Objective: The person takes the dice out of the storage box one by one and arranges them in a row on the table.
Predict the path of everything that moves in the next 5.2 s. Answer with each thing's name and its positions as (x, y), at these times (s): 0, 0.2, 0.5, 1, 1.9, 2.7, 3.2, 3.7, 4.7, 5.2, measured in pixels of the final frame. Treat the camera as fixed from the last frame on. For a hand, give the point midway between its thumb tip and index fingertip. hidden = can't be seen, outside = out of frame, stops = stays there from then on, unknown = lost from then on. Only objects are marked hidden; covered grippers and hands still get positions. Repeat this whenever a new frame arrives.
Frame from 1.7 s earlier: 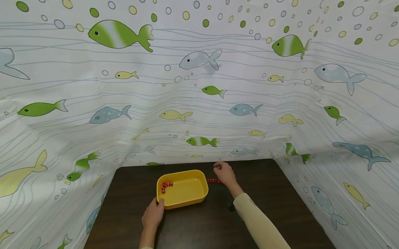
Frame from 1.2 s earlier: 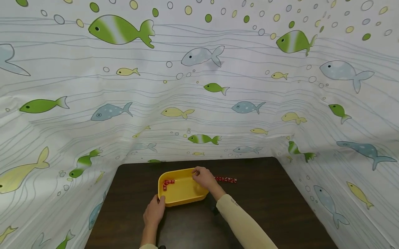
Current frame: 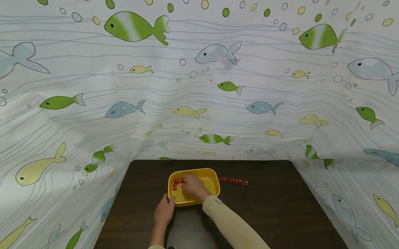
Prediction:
red die: (183, 181) (183, 181) (183, 181) (183, 181) (188, 180) (196, 177) (205, 174) (213, 173) (237, 172) (249, 176)
right hand: (178, 184) (178, 184) (177, 186) (179, 186) (182, 184) (190, 179) (199, 176) (208, 175) (233, 173) (245, 175)

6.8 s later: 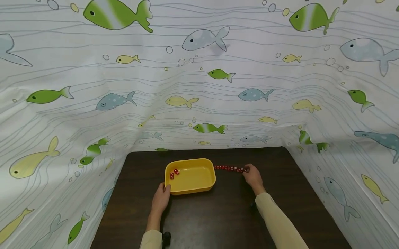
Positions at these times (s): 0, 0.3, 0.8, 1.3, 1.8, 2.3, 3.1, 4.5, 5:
right hand: (243, 171) (242, 170) (242, 171) (244, 170) (230, 166) (203, 167) (170, 179) (167, 183) (169, 183)

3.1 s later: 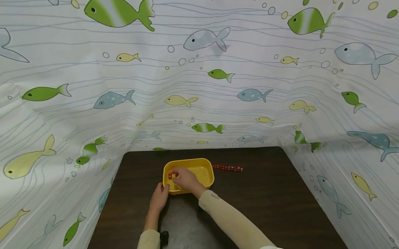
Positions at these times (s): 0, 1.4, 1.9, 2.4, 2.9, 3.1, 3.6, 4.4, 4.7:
red die: (170, 177) (171, 178) (171, 178) (172, 175) (179, 171) (182, 170) (193, 167) (210, 164) (218, 163)
right hand: (169, 179) (165, 183) (167, 183) (168, 181) (172, 177) (176, 175) (187, 172) (205, 165) (214, 163)

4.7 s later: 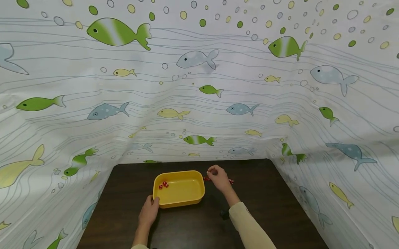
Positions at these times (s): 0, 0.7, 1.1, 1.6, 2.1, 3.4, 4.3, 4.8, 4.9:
red die: (209, 173) (227, 171) (236, 175) (238, 178) (237, 178) hidden (235, 181) stops
right hand: (204, 173) (224, 172) (233, 176) (235, 180) (233, 180) (216, 173) (165, 188) (159, 191) (159, 192)

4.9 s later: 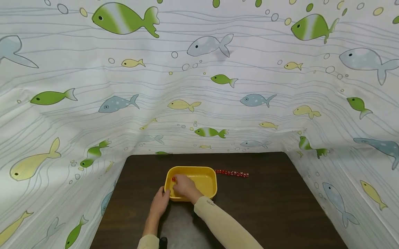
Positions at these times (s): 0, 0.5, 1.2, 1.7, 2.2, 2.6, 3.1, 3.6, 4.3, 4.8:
red die: (173, 179) (173, 180) (173, 180) (174, 181) (176, 180) (179, 179) (184, 177) (193, 173) (209, 165) (218, 165)
right hand: (170, 185) (168, 185) (169, 185) (169, 186) (170, 184) (173, 183) (177, 181) (186, 174) (203, 166) (213, 166)

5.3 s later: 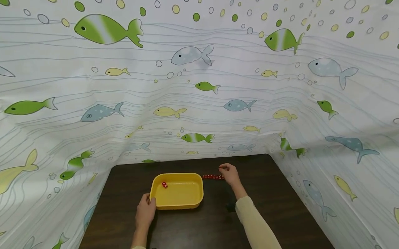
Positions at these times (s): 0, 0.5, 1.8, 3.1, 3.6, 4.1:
red die: (221, 168) (231, 171) (238, 176) stops
right hand: (217, 170) (228, 172) (236, 177) (186, 177) (163, 187) (160, 191)

